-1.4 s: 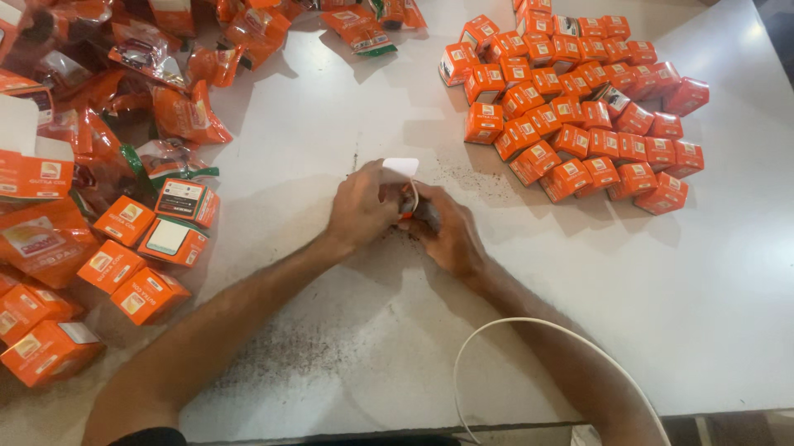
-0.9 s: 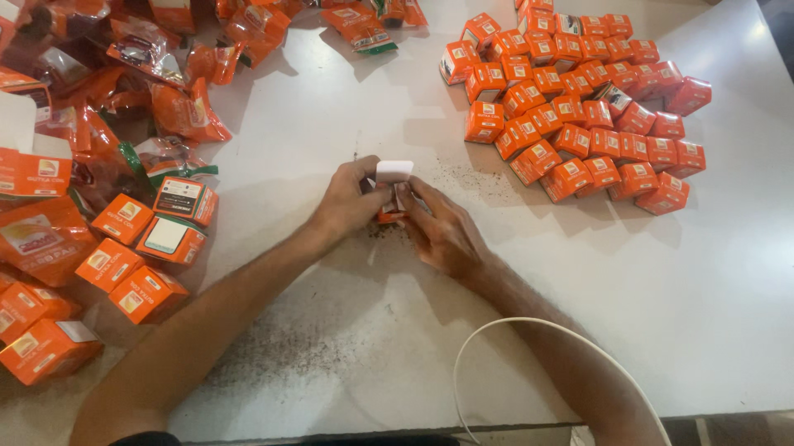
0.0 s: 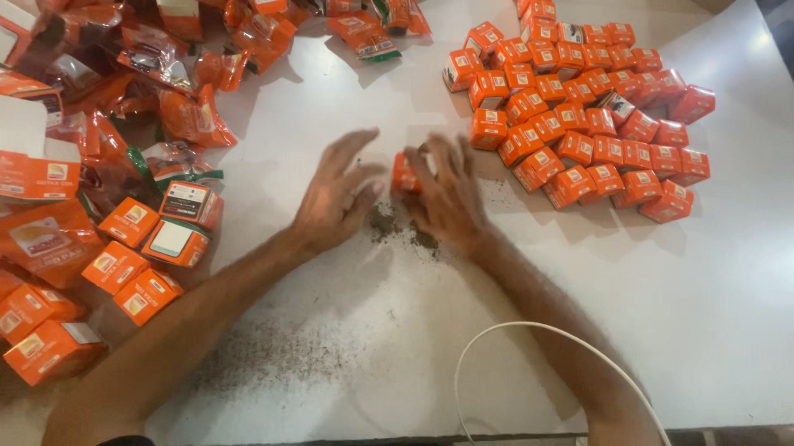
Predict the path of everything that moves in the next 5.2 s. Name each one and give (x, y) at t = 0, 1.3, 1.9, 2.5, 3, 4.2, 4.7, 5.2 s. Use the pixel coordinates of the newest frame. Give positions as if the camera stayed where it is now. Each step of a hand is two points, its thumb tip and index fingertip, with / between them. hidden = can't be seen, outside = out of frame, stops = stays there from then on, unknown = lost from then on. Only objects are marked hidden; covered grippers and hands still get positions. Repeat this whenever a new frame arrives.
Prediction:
small orange carton: (409, 173) (463, 69) stops
small orange carton: hidden (408, 173) (391, 208) (382, 202) (380, 205) (392, 209) (478, 134) (487, 113)
orange and green plastic pouch: (363, 36) (382, 118) (385, 210) (384, 206) hidden hidden hidden hidden
left hand: (381, 186)/(383, 170) (378, 120)/(388, 100) (374, 220)/(390, 195) (380, 205)/(374, 196) (361, 192)/(375, 194) (381, 216)/(384, 211) unknown
right hand: (402, 194)/(414, 150) (412, 189)/(429, 145) (401, 231)/(395, 192) (392, 230)/(402, 186) (393, 227)/(384, 193) (398, 225)/(414, 190) (430, 184)/(477, 132) (415, 192)/(441, 138)

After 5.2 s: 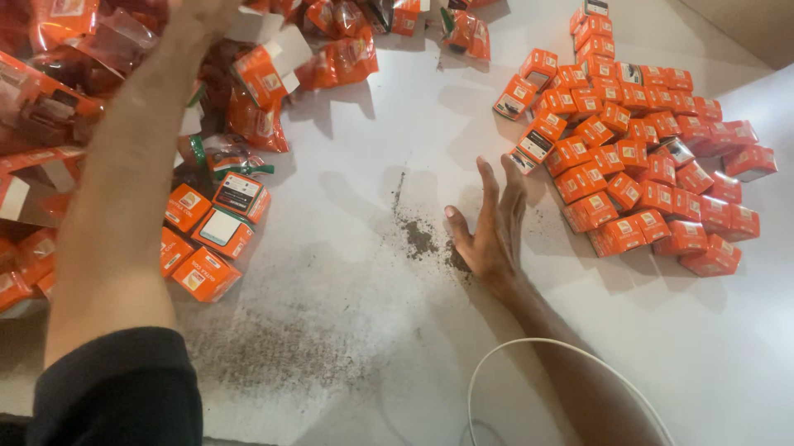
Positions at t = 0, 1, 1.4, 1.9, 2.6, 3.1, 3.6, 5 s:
small orange carton: hidden (443, 98) (443, 98) (401, 157) (437, 226) (434, 234) (434, 237) (553, 184)
orange and green plastic pouch: hidden (406, 166) (428, 220) (408, 233) (445, 245) (432, 233) hidden hidden
small orange carton: hidden (400, 126) (400, 126) (400, 126) (400, 126) (400, 126) (400, 126) (332, 94)
left hand: outside (413, 175)/(405, 133) (404, 238)/(423, 200) (396, 250)/(401, 226) (439, 253)/(440, 231) (435, 232)/(429, 220) (431, 226)/(424, 226) (336, 118)/(344, 67)
right hand: (448, 210)/(483, 162) (474, 187)/(487, 161) (427, 140)/(454, 96) (393, 176)/(409, 136) (424, 264)/(437, 223) (428, 261)/(454, 213) (426, 263)/(441, 235) (454, 233)/(482, 190)

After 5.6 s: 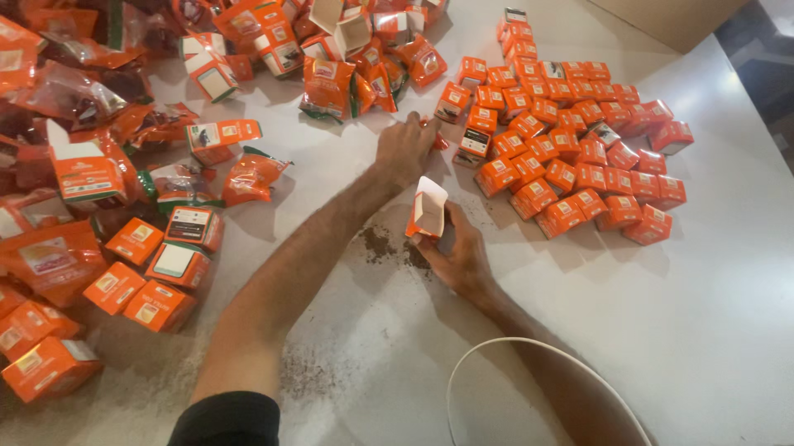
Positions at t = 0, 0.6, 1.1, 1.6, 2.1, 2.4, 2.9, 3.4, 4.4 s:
small orange carton: (427, 213) (427, 222) (445, 214) (434, 209) (433, 203) (420, 216) (404, 236) (409, 236) (466, 172)
orange and green plastic pouch: (429, 134) (415, 236) (432, 235) (430, 221) (427, 206) hidden hidden hidden hidden
small orange carton: (221, 139) (221, 139) (221, 139) (221, 139) (221, 139) (221, 139) (221, 139) (221, 139) (408, 229)
left hand: (433, 147)/(436, 117) (413, 245)/(419, 228) (432, 237)/(437, 219) (441, 230)/(439, 216) (434, 218)/(419, 206) (413, 205)/(423, 209) (399, 250)/(408, 229) (402, 260)/(401, 244) (392, 233)/(386, 204)
right hand: (414, 237)/(431, 208) (421, 253)/(431, 228) (435, 237)/(437, 208) (436, 238)/(437, 213) (427, 235)/(443, 199) (419, 236)/(425, 210) (402, 253)/(429, 226) (405, 253)/(427, 216) (403, 256)/(405, 209)

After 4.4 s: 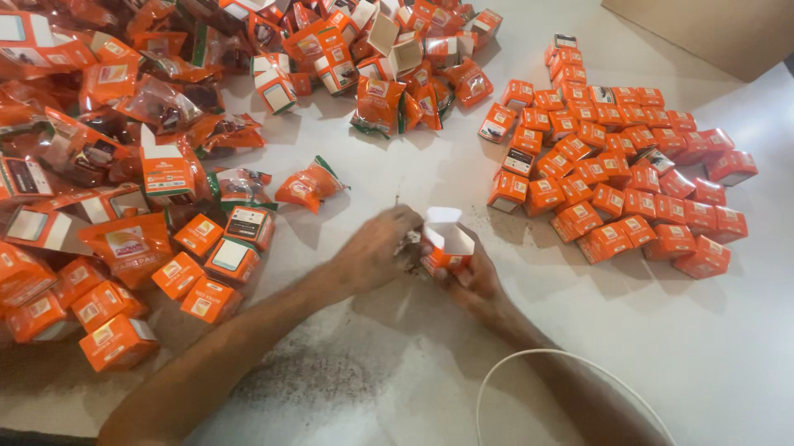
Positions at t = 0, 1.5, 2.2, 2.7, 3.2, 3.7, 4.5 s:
small orange carton: (447, 243) (437, 243) (434, 250) (441, 252) (445, 229) (511, 184) (518, 184)
orange and green plastic pouch: (310, 185) (435, 244) hidden hidden hidden hidden hidden
small orange carton: (335, 68) (335, 68) (335, 68) (335, 68) (335, 68) (334, 62) (458, 208)
orange and green plastic pouch: (377, 107) (377, 107) (377, 107) (377, 107) (377, 107) (377, 107) (422, 154)
left hand: (429, 247)/(425, 218) (431, 240)/(426, 227) (426, 233)/(430, 226) (432, 260)/(432, 251) (419, 252)/(420, 229) (363, 73)/(327, 41) (430, 168)/(420, 142)
right hand: (437, 271)/(442, 224) (428, 272)/(459, 229) (434, 274)/(439, 253) (432, 271)/(462, 248) (436, 248)/(450, 205) (495, 198)/(522, 158) (446, 227)/(467, 201)

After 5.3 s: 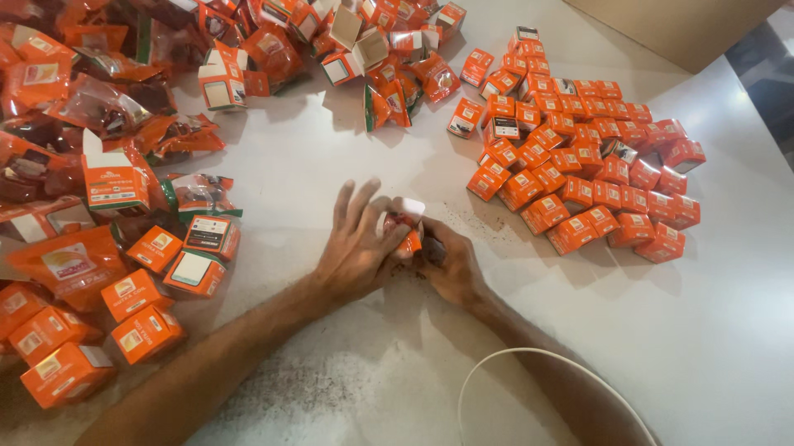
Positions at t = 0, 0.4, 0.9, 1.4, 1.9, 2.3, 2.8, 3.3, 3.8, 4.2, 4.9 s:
small orange carton: (407, 229) (403, 231) (400, 230) (405, 238) (411, 236) (454, 196) (462, 185) stops
small orange carton: (223, 79) (223, 79) (223, 79) (223, 79) (223, 79) (223, 79) (404, 156) (428, 215) (424, 231) (412, 235) (407, 225)
orange and green plastic pouch: (386, 103) (386, 103) (386, 103) (386, 103) (386, 103) (386, 103) (386, 103) (398, 97) (396, 228) (412, 240) hidden
left hand: (405, 252)/(409, 223) (397, 223)/(374, 185) (390, 230)/(402, 225) (392, 225)/(404, 209) (400, 247)/(406, 236) (365, 171)/(354, 121) (412, 177)/(402, 153) (400, 126)/(408, 69) (405, 245)/(387, 228) (411, 244)/(412, 224) (407, 223)/(401, 217)
right hand: (406, 258)/(414, 217) (403, 258)/(412, 218) (408, 256)/(408, 220) (410, 256)/(410, 225) (407, 250)/(429, 225) (441, 219)/(477, 180) (406, 256)/(442, 187) (416, 235)/(430, 204) (412, 253)/(414, 226) (409, 256)/(410, 225) (411, 256)/(415, 219)

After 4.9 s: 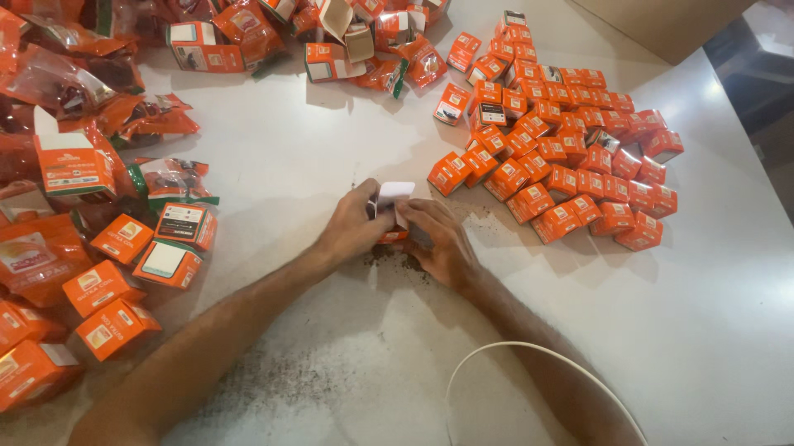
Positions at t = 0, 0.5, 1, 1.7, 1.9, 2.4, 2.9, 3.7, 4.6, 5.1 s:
small orange carton: (392, 213) (399, 226) (399, 225) (506, 151) (502, 165) stops
small orange carton: (328, 62) (328, 62) (328, 62) (333, 62) (350, 84) (438, 173) (403, 200) (396, 203) (393, 199) (390, 212)
orange and green plastic pouch: (383, 76) (383, 76) (383, 76) (383, 76) (383, 76) (388, 74) (365, 162) (397, 204) hidden hidden
left hand: (392, 212)/(386, 205) (383, 219)/(399, 204) (392, 246)/(385, 234) (335, 83)/(332, 35) (358, 102)/(341, 67) (403, 101)/(408, 54) (365, 180)/(363, 159) (386, 200)/(394, 186) (385, 201)/(379, 198) (387, 194)/(385, 192)
right hand: (397, 245)/(400, 207) (392, 245)/(403, 211) (395, 241)/(415, 199) (458, 181)/(493, 140) (417, 207)/(430, 173) (422, 194)/(444, 166) (397, 222)/(407, 187) (391, 234)/(399, 193) (403, 232)/(394, 191) (398, 228)/(397, 198)

